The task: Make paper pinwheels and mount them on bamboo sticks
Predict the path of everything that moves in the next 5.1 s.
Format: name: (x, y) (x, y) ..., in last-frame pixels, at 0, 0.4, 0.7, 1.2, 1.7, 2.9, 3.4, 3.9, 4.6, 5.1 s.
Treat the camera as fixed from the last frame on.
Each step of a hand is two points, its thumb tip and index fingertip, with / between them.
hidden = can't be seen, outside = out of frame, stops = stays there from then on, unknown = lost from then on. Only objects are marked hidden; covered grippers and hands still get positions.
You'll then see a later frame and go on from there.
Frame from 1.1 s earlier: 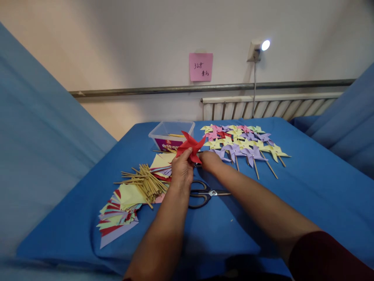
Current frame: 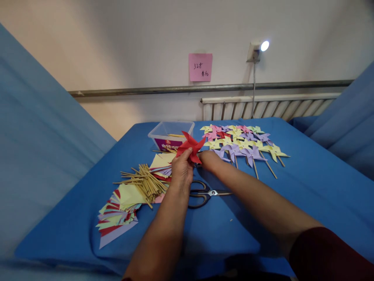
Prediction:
red paper pinwheel: (192, 148) (192, 147) (192, 147) (197, 149) (213, 143) (209, 148) stops
left hand: (193, 148)/(190, 147) (194, 148)/(190, 147) (193, 149)/(190, 149) (199, 151)/(196, 149) (214, 146)/(209, 146) (211, 150)/(207, 150) stops
right hand: (200, 163)/(196, 162) (203, 161)/(203, 163) (207, 156)/(206, 160) (223, 180)/(224, 184) (223, 181)/(223, 185) (223, 181)/(222, 184) (226, 178)/(223, 178) (227, 180)/(224, 180) (222, 178)/(223, 180) (227, 182)/(226, 185)

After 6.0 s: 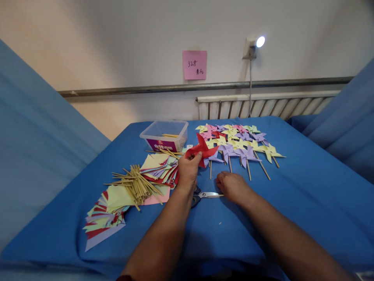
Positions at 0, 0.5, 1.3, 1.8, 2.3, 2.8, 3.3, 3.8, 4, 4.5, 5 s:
red paper pinwheel: (202, 151) (210, 155) (217, 158) (217, 159) (217, 159) (217, 159) (218, 158) (217, 158) (218, 158) (218, 157) (220, 158)
small metal thumbtack: hidden (216, 170) (220, 163) (220, 163) hidden hidden hidden hidden hidden hidden hidden
left hand: (203, 152)/(200, 152) (210, 158)/(208, 159) (220, 162)/(216, 163) stops
right hand: (221, 183)/(219, 185) (219, 172)/(216, 172) (222, 163)/(221, 164) (222, 163)/(221, 164) (222, 163)/(221, 165) (222, 163)/(221, 164) (222, 163)/(221, 164) (222, 163)/(221, 164) (222, 163)/(221, 164) (223, 163)/(221, 164) (222, 163)/(226, 151)

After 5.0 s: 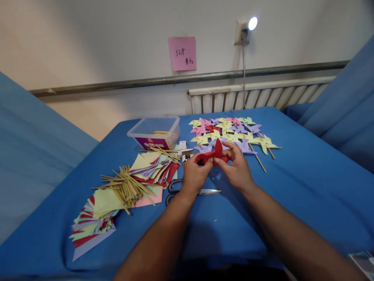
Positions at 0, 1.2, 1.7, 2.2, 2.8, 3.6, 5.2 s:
red paper pinwheel: (213, 155) (217, 156) (213, 157) (213, 157) (219, 152) (201, 155) (212, 161)
left hand: (212, 159)/(210, 161) (214, 163)/(214, 161) (216, 159)/(214, 160) (216, 160)/(212, 163) (217, 162)/(219, 155) (204, 154)/(204, 156) (217, 162)/(216, 162)
right hand: (215, 159)/(219, 146) (215, 160)/(217, 159) (217, 157)/(216, 159) (214, 158)/(215, 159) (222, 156)/(220, 156) (207, 172)/(203, 160) (216, 160)/(219, 154)

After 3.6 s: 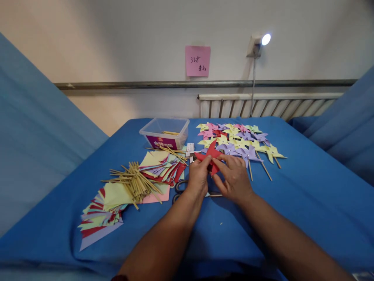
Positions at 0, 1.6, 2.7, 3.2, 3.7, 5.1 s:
red paper pinwheel: (210, 157) (220, 164) hidden hidden (220, 174) (204, 154)
bamboo stick: hidden hidden hidden hidden (200, 135) (218, 172)
left hand: (213, 156)/(213, 158) (226, 165)/(224, 165) unknown
right hand: (215, 174)/(212, 161) (224, 163)/(227, 158) unknown

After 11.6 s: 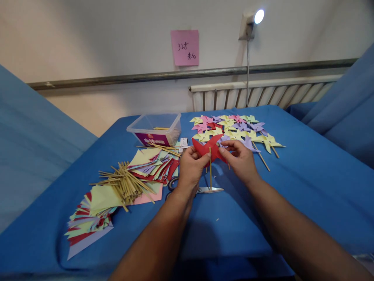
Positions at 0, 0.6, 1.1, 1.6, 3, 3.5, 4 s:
red paper pinwheel: (209, 149) (214, 154) (211, 152) (210, 152) (200, 146) (202, 140) (207, 142)
bamboo stick: (211, 169) (212, 178) (210, 176) (211, 175) (205, 164) (209, 160) (209, 164)
left hand: (214, 154)/(205, 148) (218, 158)/(208, 152) (215, 157)/(206, 152) (214, 157)/(206, 152) (203, 150)/(196, 147) (202, 147)/(197, 143) (199, 146)/(196, 143)
right hand: (219, 150)/(221, 149) (213, 153)/(217, 157) (211, 152)/(214, 156) (210, 152)/(213, 156) (202, 162)/(208, 164) (207, 156)/(210, 162) (208, 158)/(207, 162)

